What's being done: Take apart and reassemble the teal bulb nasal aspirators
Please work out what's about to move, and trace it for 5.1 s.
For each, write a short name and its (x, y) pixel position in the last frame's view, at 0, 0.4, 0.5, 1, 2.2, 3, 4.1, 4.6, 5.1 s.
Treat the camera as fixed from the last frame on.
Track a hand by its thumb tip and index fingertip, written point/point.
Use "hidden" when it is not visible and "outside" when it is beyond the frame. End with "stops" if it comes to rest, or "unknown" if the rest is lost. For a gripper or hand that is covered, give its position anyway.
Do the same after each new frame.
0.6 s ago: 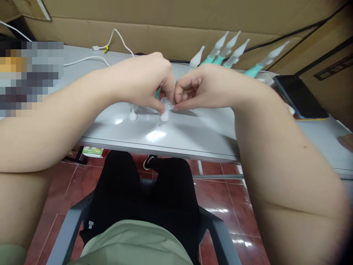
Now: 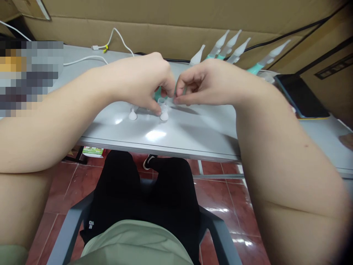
white nozzle tip: (164, 116) (164, 116) (164, 116) (172, 104) (184, 52) (184, 53) (184, 47) (182, 52) (178, 66)
left hand: (160, 110)/(168, 105) (162, 113)/(170, 111) (162, 112)/(165, 114) (170, 99)/(171, 103) (181, 68)/(190, 58) (180, 64)/(185, 61) (184, 54)/(189, 52) (177, 63)/(184, 54) (174, 69)/(182, 66)
right hand: (174, 104)/(180, 101) (179, 96)/(180, 95) (181, 95)/(180, 93) (180, 90)/(180, 87) (177, 60)/(187, 51) (174, 61)/(189, 56) (177, 46)/(185, 48) (179, 52)/(190, 55) (181, 82)/(186, 76)

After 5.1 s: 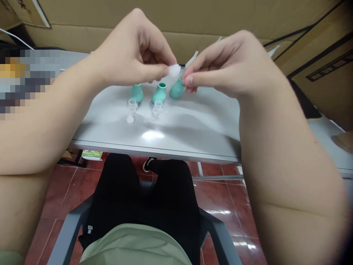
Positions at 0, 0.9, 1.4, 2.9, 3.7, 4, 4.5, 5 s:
white nozzle tip: (173, 71) (160, 119) (154, 118) stops
teal aspirator bulb: (177, 89) (177, 89) (177, 89) (163, 59) (162, 71) (163, 76) (171, 59) (188, 85)
clear plastic connector: (187, 75) (187, 75) (187, 75) (185, 53) (179, 74) (181, 78) (198, 51) hidden
white nozzle tip: (192, 60) (192, 60) (192, 60) (206, 45) hidden hidden hidden hidden
left hand: (170, 74)/(177, 71) (156, 118)/(160, 114) (172, 68)/(164, 74) (168, 73)/(169, 64) (167, 79)/(168, 77) (169, 86)/(165, 83) (178, 73)/(183, 64) (186, 85)/(189, 81)
right hand: (177, 87)/(182, 81) (169, 122)/(169, 121) unknown

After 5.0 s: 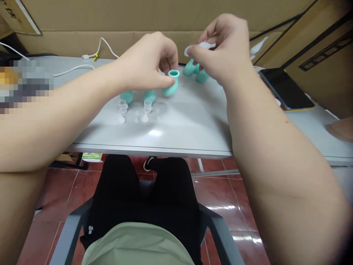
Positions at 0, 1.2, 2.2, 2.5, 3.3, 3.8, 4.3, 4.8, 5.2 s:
teal aspirator bulb: (170, 84) (162, 93) stops
clear plastic connector: hidden (160, 57) (155, 43) (159, 49) (162, 48) (160, 55) (160, 55) (161, 59) (161, 60)
white nozzle tip: hidden (175, 50) (171, 73) (170, 111) (167, 119) stops
left hand: (169, 84)/(172, 80) (161, 68)/(165, 62) (153, 50)/(155, 50) (157, 58)/(160, 55) (159, 59)/(165, 43) (167, 55)/(157, 46) (171, 44)/(166, 53) (180, 40)/(167, 60) (177, 50)/(165, 59)

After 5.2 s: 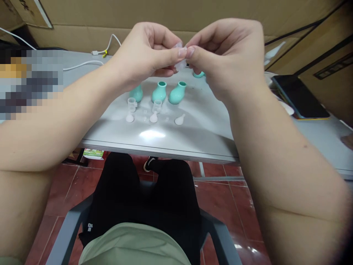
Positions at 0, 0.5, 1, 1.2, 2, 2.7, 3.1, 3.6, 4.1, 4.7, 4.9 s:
clear plastic connector: (180, 57) (180, 56) (180, 58) (179, 56) (179, 55) (180, 54) (181, 54) (180, 65) (181, 65) (183, 60) (182, 59)
left hand: (199, 47)/(184, 56) (211, 36)/(182, 57) (210, 32)/(181, 55) (211, 32)/(183, 59) (207, 45)/(180, 56) (206, 39)/(185, 54) (209, 34)/(187, 53) (212, 40)/(183, 64) (218, 49)/(185, 68) (214, 40)/(186, 61) (212, 39)/(189, 61)
right hand: (175, 51)/(187, 55) (173, 49)/(184, 55) (172, 56)/(188, 59) (174, 50)/(185, 50) (174, 44)/(185, 55) (177, 46)/(184, 51) (177, 45)/(187, 51) (177, 63)/(190, 62) (182, 62)/(188, 63) (183, 47)/(186, 50) (184, 48)/(183, 52)

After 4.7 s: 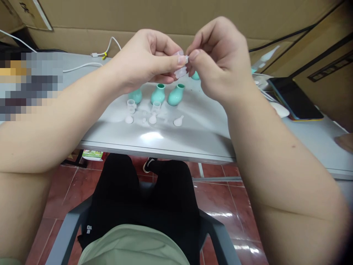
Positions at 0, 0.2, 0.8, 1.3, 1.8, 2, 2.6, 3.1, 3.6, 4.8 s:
clear plastic connector: (180, 64) (180, 63) (183, 59) (183, 55) (177, 53) (179, 77) (179, 104) (179, 110) hidden (175, 110)
white nozzle tip: (178, 121) (178, 121) (178, 121) (178, 121) (178, 121) (178, 121) (178, 121) (178, 121) (174, 121) (181, 57)
tiny translucent valve: (186, 58) (186, 57) (189, 52) (192, 49) (213, 33) (200, 70) (186, 112) hidden hidden hidden
left hand: (210, 46)/(184, 65) (208, 45)/(186, 65) (213, 44)/(187, 58) (210, 38)/(186, 52) (198, 43)/(182, 49) (181, 77)/(186, 82) (173, 103)/(182, 104) (171, 111)/(180, 108) (175, 114)/(172, 125) (190, 76)/(188, 66)
right hand: (180, 51)/(183, 54) (182, 52)/(181, 56) (186, 44)/(185, 52) (189, 40)/(187, 47) (206, 20)/(204, 39) (187, 80)/(198, 82) (185, 110)/(190, 111) (189, 108)/(194, 112) (197, 103)/(199, 106) (182, 57)/(171, 52)

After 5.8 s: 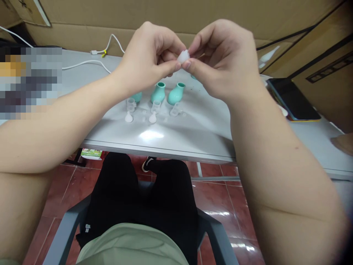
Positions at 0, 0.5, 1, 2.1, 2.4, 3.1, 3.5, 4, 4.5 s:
white nozzle tip: (184, 57) (183, 51) (183, 50) (184, 57) (183, 55) (192, 89) (180, 118) (177, 122) (177, 122)
left hand: (201, 64)/(187, 62) (211, 61)/(185, 60) (212, 59)/(186, 62) (181, 66)/(189, 67) (190, 64)/(187, 68) (188, 91)/(193, 93) (177, 114)/(174, 122) (184, 111)/(187, 115) (148, 2)/(155, 24)
right hand: (182, 62)/(179, 54) (178, 52)/(177, 47) (178, 52)/(182, 52) (184, 56)/(196, 54) (184, 59)/(198, 51) (193, 113)/(198, 105) (191, 126)/(190, 117) (190, 122)/(193, 111) (189, 72)/(203, 78)

